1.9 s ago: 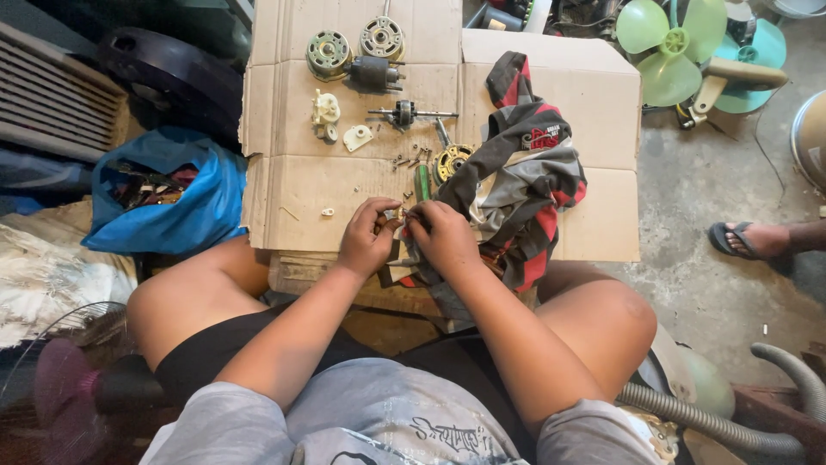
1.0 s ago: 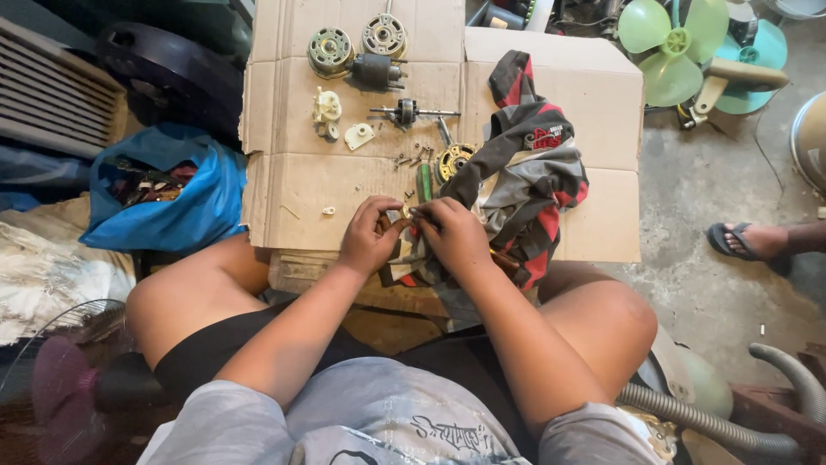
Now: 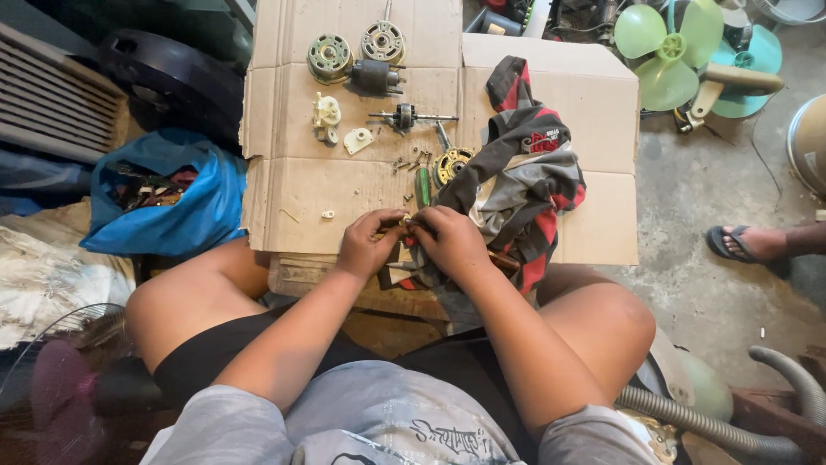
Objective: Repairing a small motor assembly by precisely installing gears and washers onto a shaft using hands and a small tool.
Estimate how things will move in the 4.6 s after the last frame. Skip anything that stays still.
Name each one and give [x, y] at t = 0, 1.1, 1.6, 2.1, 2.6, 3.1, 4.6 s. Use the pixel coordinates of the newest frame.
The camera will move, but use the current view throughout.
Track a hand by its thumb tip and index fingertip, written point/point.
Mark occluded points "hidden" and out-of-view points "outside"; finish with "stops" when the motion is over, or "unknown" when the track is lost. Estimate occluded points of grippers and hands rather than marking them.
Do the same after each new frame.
small screwdriver with amber handle: [501, 258] hidden [497, 253] [486, 271] [497, 249] [487, 265] [499, 250]

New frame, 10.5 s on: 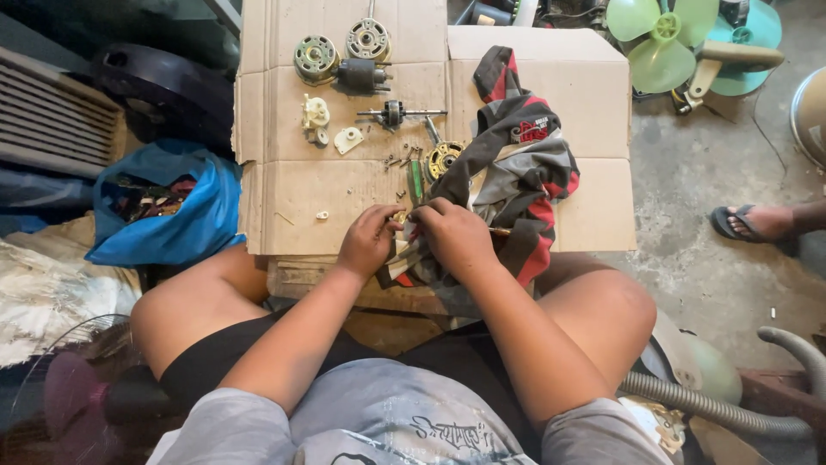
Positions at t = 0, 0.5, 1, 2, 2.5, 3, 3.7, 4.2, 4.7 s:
small cream plastic gear on a shaft: [400, 217] [399, 221] [399, 215] [396, 219] [395, 217] [395, 215] [396, 219] [392, 213] [357, 215]
small screwdriver with amber handle: [497, 231] [492, 239] [500, 250] hidden hidden hidden hidden hidden hidden
left hand: [401, 218]/[404, 208] [405, 223]/[403, 210] [402, 219]/[402, 210] [389, 216]/[401, 218] [390, 215]/[401, 216] [396, 217]/[402, 205] [406, 224]/[402, 208] [398, 215]/[397, 207] [360, 208]/[366, 214]
right hand: [425, 221]/[420, 216] [419, 221]/[416, 221] [428, 227]/[426, 215] [416, 208]/[414, 197] [420, 214]/[416, 206] stops

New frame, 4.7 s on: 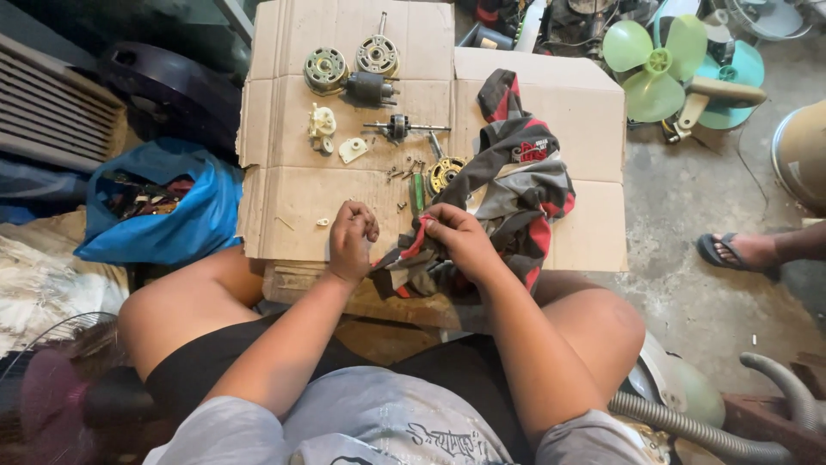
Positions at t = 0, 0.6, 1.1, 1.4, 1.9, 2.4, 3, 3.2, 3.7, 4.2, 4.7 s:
small cream plastic gear on a shaft: [360, 222] [372, 212] [358, 210] [380, 208] [395, 222] [400, 228] [398, 229] [399, 229] [404, 231] [406, 234] [400, 228]
left hand: [363, 215]/[369, 221] [411, 208]/[381, 213] [392, 206]/[367, 207] [378, 216]/[392, 192] [401, 232]/[393, 212] [413, 239]/[407, 221] [416, 238]/[406, 222] [413, 236]/[405, 220] [411, 238]/[411, 232] [415, 237]/[408, 226] [412, 234]/[402, 220]
right hand: [426, 223]/[419, 220] [423, 225]/[419, 222] [427, 220]/[423, 217] [430, 213]/[427, 210] [419, 230]/[423, 221] [418, 235]/[418, 229] [419, 231]/[419, 221] [419, 234]/[419, 226] [421, 240]/[421, 233] [425, 225]/[426, 218] [424, 235]/[424, 229]

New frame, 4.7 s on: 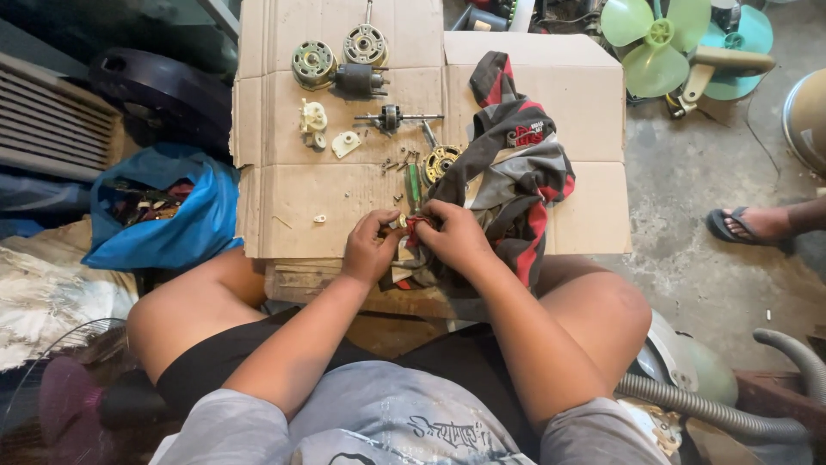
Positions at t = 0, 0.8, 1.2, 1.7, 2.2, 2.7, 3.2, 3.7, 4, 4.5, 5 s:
left hand: [408, 229]/[398, 215] [410, 228]/[397, 217] [408, 226]/[398, 210] [401, 225]/[405, 212] [388, 224]/[399, 218] [402, 225]/[401, 219] [407, 231]/[403, 225] [412, 235]/[401, 226] stops
right hand: [420, 229]/[420, 223] [419, 215]/[424, 213] [422, 219]/[423, 213] [417, 224]/[417, 216] [420, 209]/[421, 204] [417, 228]/[415, 219] [418, 239]/[416, 231] [416, 224]/[412, 217] [417, 219]/[419, 211] [418, 231]/[417, 223] [416, 223]/[416, 216]

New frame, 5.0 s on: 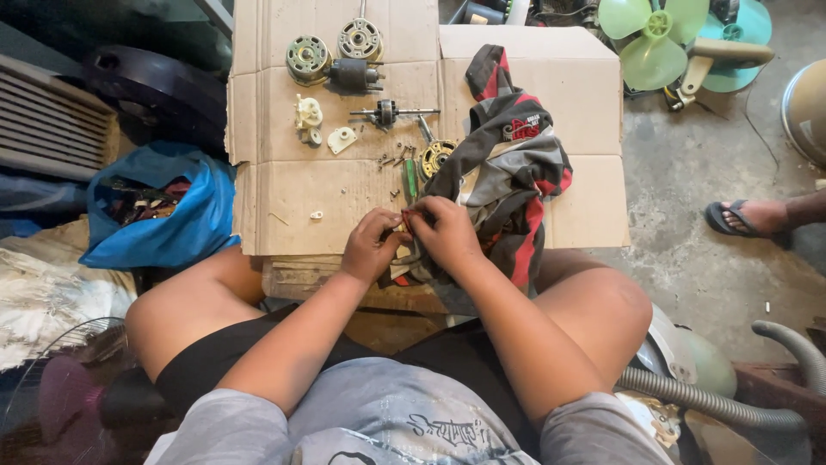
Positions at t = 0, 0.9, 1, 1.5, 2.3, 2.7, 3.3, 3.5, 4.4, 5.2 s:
left hand: [411, 232]/[401, 224] [408, 229]/[396, 225] [407, 229]/[395, 225] [390, 214]/[396, 211] [394, 217]/[403, 207] [391, 220]/[404, 214] [393, 216]/[401, 219] [397, 218]/[403, 218] [398, 217]/[398, 213] [406, 227]/[396, 216]

